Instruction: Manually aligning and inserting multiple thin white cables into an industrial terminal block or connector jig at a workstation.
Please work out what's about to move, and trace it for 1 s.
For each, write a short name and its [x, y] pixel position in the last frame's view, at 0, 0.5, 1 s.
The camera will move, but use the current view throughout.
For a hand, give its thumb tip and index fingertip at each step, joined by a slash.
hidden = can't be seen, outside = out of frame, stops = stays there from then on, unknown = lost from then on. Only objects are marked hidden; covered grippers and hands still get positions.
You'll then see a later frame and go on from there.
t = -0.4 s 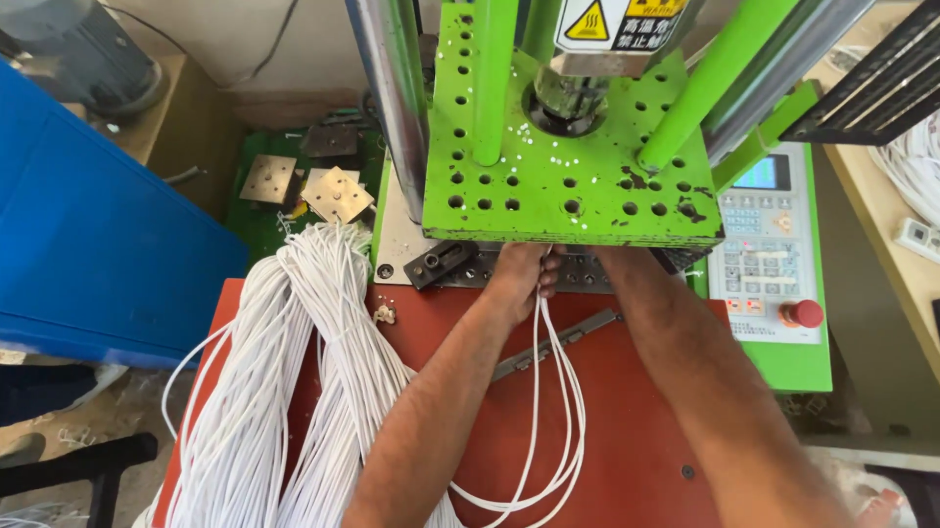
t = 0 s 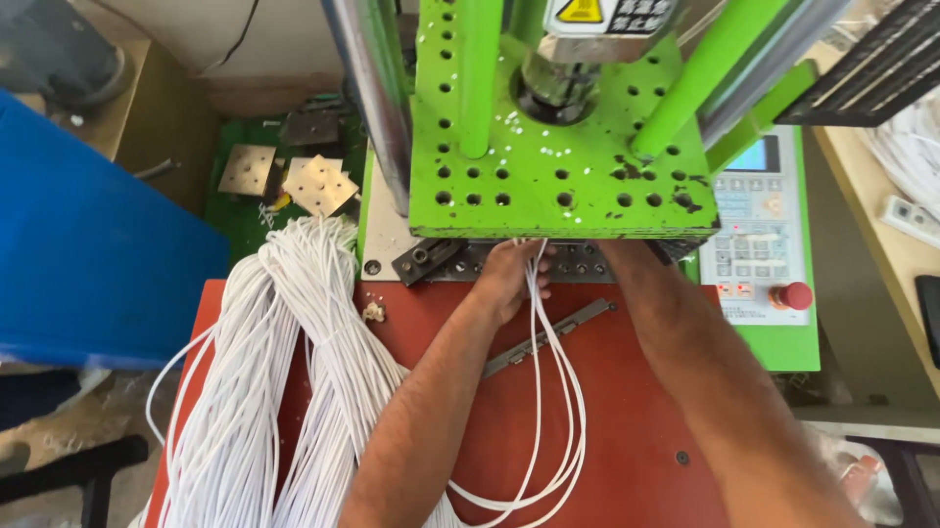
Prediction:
left hand: [541, 238]/[549, 253] [522, 247]/[500, 222] [512, 246]/[513, 225]
right hand: [560, 213]/[563, 191] [548, 222]/[547, 199] [526, 244]/[527, 221]

